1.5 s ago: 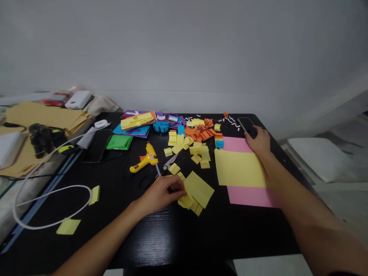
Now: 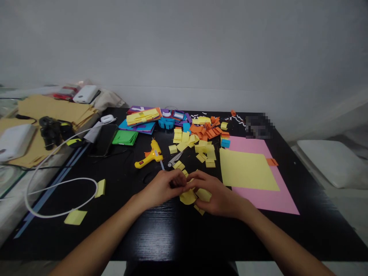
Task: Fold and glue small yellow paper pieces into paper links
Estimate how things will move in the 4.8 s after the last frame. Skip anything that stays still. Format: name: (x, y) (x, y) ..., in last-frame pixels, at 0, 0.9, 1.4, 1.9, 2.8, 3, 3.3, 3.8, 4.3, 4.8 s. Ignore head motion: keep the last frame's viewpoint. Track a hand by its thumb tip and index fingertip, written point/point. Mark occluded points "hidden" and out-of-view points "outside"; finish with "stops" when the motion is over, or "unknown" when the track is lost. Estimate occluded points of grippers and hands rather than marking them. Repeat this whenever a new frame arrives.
small folded yellow paper piece: (187, 196) (188, 194) (187, 198) (188, 198) (188, 200) (187, 200) (187, 204) (186, 206) (186, 196) (191, 188)
left hand: (188, 188)/(186, 187) (186, 183)/(186, 183) (185, 191)/(186, 192) (187, 190)/(187, 192) (186, 195)/(187, 197) (186, 195)/(186, 199) (188, 198)/(187, 200) (188, 199)/(189, 201) (189, 190)/(189, 193) (188, 182)/(190, 184)
right hand: (196, 198)/(184, 193) (192, 193)/(188, 188) (192, 193)/(186, 191) (193, 192)/(188, 191) (193, 197)/(188, 192) (192, 198)/(187, 193) (191, 200)/(187, 195) (190, 201)/(185, 194) (193, 194)/(188, 182) (192, 188)/(192, 182)

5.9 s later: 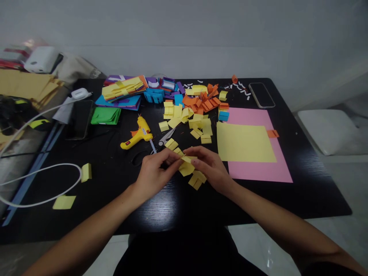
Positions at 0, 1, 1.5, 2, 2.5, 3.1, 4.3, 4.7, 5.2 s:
left hand: (181, 161)/(180, 162) (182, 161)/(182, 159) (182, 160)/(183, 162) (186, 164)/(181, 165) (186, 164)/(181, 160) (185, 164)/(181, 158) (182, 162)/(180, 161) (187, 166)/(180, 163) (189, 170)/(181, 164)

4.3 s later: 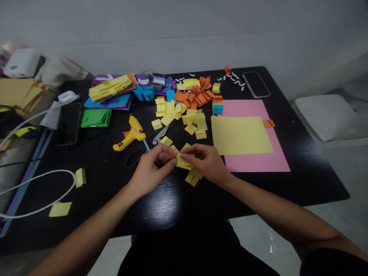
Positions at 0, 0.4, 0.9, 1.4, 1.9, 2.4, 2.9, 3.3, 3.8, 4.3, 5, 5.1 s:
left hand: (177, 160)/(175, 159) (182, 163)/(175, 161) (184, 167)/(176, 162) (183, 167)/(177, 163) (183, 168)/(177, 164) (183, 169)/(177, 165) (182, 169)/(177, 160) (182, 166)/(181, 169) stops
right hand: (180, 156)/(181, 155) (179, 157)/(182, 157) (178, 161)/(178, 158) (178, 163)/(176, 159) (179, 164)/(176, 162) (178, 164)/(177, 162) (179, 161)/(179, 159) (179, 160)/(179, 158) (179, 161)/(180, 160) stops

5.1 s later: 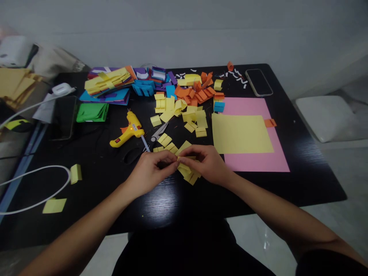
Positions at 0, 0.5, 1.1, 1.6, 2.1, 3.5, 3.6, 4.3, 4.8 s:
left hand: (179, 163)/(177, 166) (180, 163)/(179, 167) (182, 163)/(178, 168) (183, 167)/(178, 172) (180, 164)/(177, 168) (175, 158)/(176, 160) (174, 157)/(175, 159) (174, 154)/(176, 159) (174, 155)/(176, 154)
right hand: (178, 160)/(177, 159) (178, 159)/(178, 157) (178, 158)/(178, 158) (178, 157)/(179, 162) (180, 156)/(179, 160) (179, 159)/(179, 161) (179, 159)/(179, 160) (180, 154)/(181, 156) (182, 154)/(178, 145)

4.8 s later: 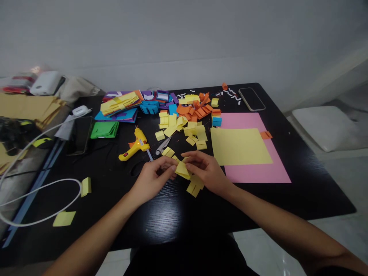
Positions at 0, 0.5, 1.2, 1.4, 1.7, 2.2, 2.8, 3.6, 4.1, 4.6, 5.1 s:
small folded yellow paper piece: (182, 170) (180, 179) (179, 189) (179, 186) (182, 180) (179, 177) (180, 176) (181, 173) stops
left hand: (178, 167)/(179, 166) (177, 171)/(173, 168) (177, 178)/(178, 178) (169, 178)/(180, 181) (174, 187)/(179, 181) (179, 178)/(175, 178) (181, 174)/(172, 175) (180, 170)/(174, 166) (176, 168)/(175, 163) (178, 171)/(174, 163) (178, 171)/(174, 163)
right hand: (184, 166)/(180, 157) (186, 178)/(176, 173) (185, 187)/(184, 190) (185, 186)/(185, 188) (186, 181)/(183, 180) (181, 176)/(184, 177) (181, 175)/(185, 176) (180, 175)/(183, 167) (182, 171)/(186, 169) (184, 174)/(183, 165) (184, 176)/(184, 164)

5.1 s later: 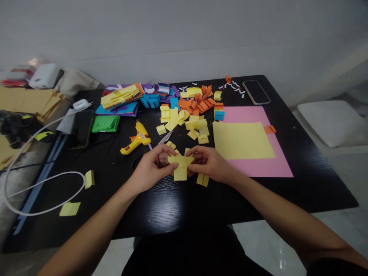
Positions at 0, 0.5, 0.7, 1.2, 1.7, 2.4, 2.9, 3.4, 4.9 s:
small folded yellow paper piece: (180, 166) (185, 167) (184, 166) (184, 161) (182, 159) (182, 159) (175, 155) (181, 160) (184, 156)
left hand: (180, 165)/(175, 156) (179, 164)/(177, 157) (177, 162)/(177, 156) (175, 162)/(180, 163) (170, 157)/(176, 154) (180, 160)/(176, 166) (177, 156)/(173, 165) (174, 161)/(179, 163) (180, 165)/(174, 169)
right hand: (186, 169)/(186, 158) (182, 170)/(183, 162) (183, 169)/(183, 162) (188, 162)/(188, 152) (184, 162)/(187, 165) (182, 160)/(187, 168) (186, 158)/(187, 163) (189, 152)/(185, 150) (184, 162)/(186, 156)

